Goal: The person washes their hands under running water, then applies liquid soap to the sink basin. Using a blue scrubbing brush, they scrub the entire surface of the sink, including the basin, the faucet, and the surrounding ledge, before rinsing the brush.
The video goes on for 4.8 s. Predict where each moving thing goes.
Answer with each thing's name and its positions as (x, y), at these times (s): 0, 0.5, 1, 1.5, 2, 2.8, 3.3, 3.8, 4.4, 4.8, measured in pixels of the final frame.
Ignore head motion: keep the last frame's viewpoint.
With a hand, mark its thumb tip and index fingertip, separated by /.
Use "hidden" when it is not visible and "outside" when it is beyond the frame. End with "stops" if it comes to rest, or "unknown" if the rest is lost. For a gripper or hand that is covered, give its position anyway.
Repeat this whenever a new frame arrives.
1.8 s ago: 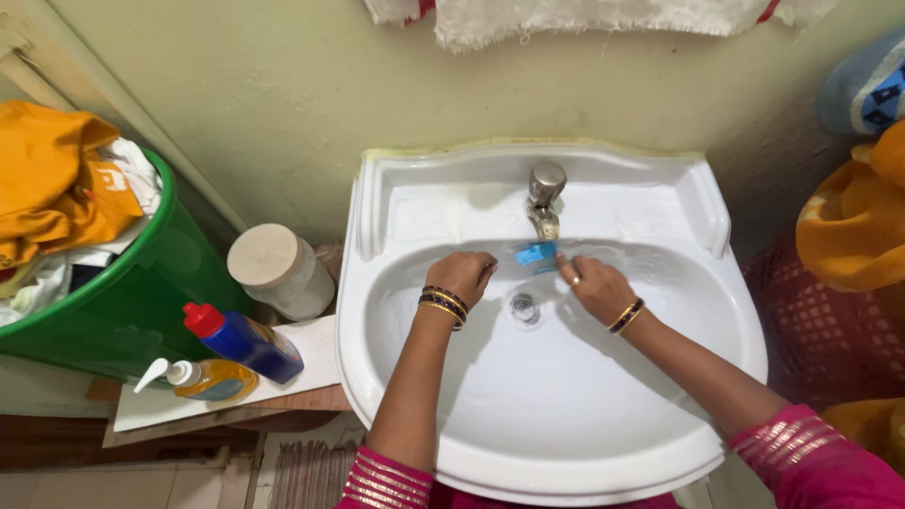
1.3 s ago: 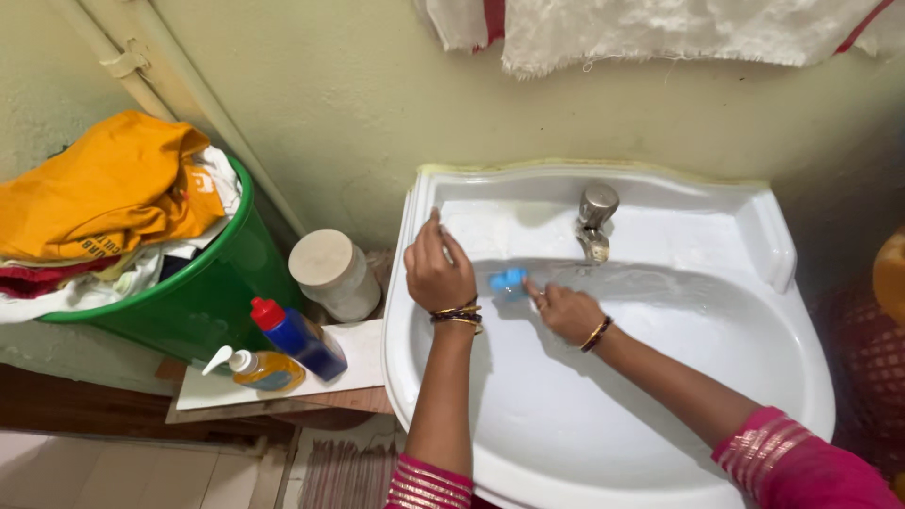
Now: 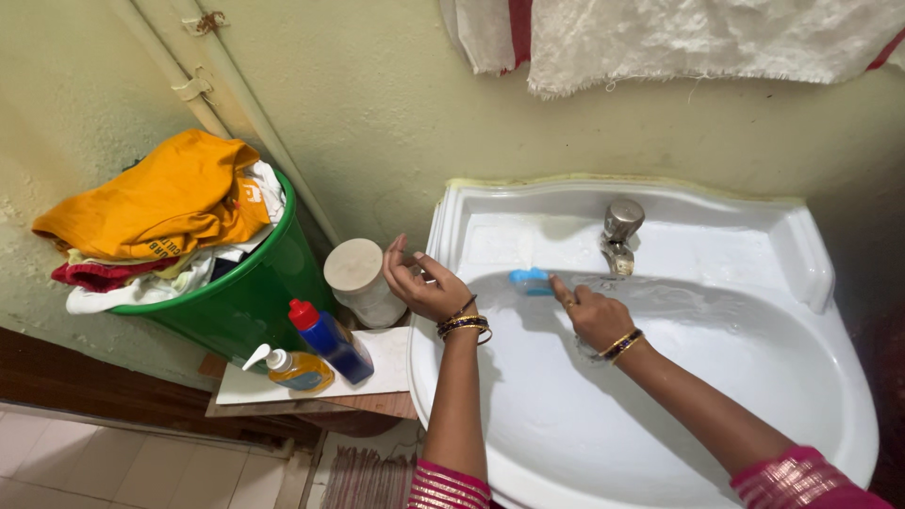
blue scrubbing brush: (533, 281) (553, 289) (578, 270) (607, 285) (605, 314) (628, 301) (624, 296) (659, 304) (546, 265) (485, 219)
left hand: (413, 255)/(404, 239) (429, 253)/(423, 235) (447, 251)/(443, 232) (456, 249)/(455, 230) (464, 249)/(463, 231) (469, 248)/(469, 232) (467, 249)/(466, 231) (469, 250)/(469, 232) (450, 251)/(443, 235) (430, 250)/(411, 246)
right hand: (579, 302)/(554, 275) (591, 310)/(572, 287) (613, 296)/(599, 272) (658, 308)/(631, 286) (647, 325)/(621, 303) (642, 322)/(647, 297) (638, 314)/(642, 304) (707, 325)/(685, 298) (568, 279)/(569, 264) (508, 231)/(502, 214)

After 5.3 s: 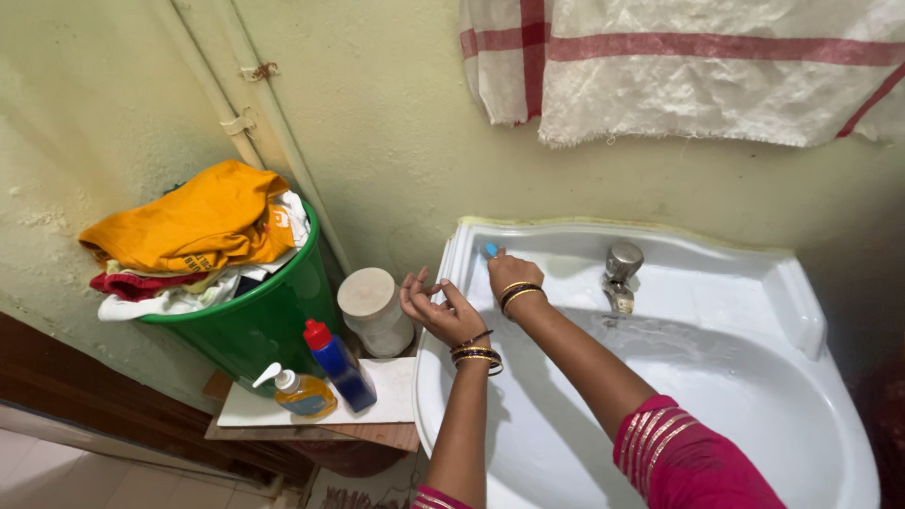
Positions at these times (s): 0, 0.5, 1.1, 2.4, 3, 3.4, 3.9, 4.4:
blue scrubbing brush: (491, 252) (530, 273) (544, 306) (708, 297) (762, 323) (721, 309) (724, 287) (713, 312)
left hand: (444, 281)/(426, 274) (452, 280)/(432, 271) (458, 282)/(442, 268) (463, 284)/(449, 272) (465, 281)/(453, 270) (466, 280)/(454, 268) (457, 281)/(449, 272) (458, 285)/(450, 273)
right hand: (504, 269)/(506, 255) (543, 289)/(543, 286) (576, 339)/(560, 301) (722, 309)/(721, 311) (780, 343)/(779, 345) (737, 323)/(730, 315) (742, 306)/(734, 297) (731, 330)/(729, 324)

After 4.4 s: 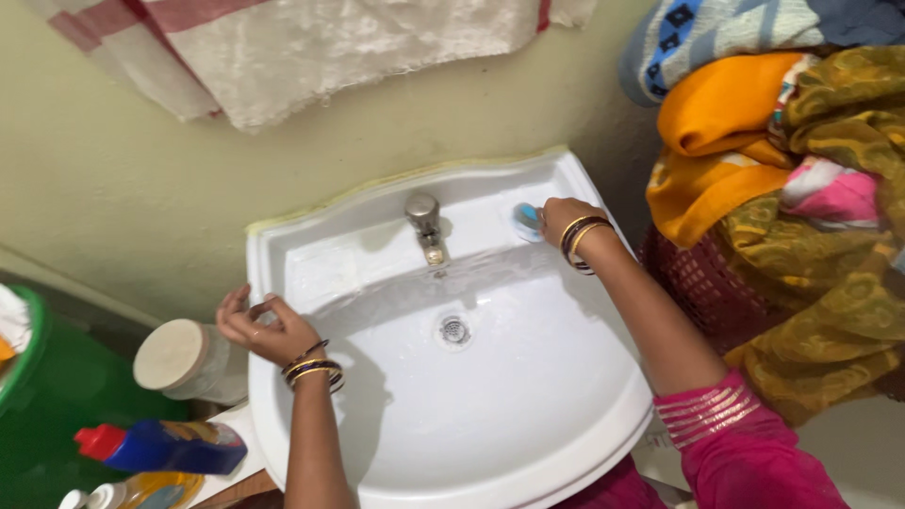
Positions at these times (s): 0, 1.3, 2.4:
blue scrubbing brush: (529, 218) (442, 308) (403, 305)
left hand: (266, 301)/(248, 294) (441, 321)/(444, 333) (403, 318)/(390, 333)
right hand: (547, 229)/(546, 222) (503, 304)/(510, 305) (523, 280)/(534, 274)

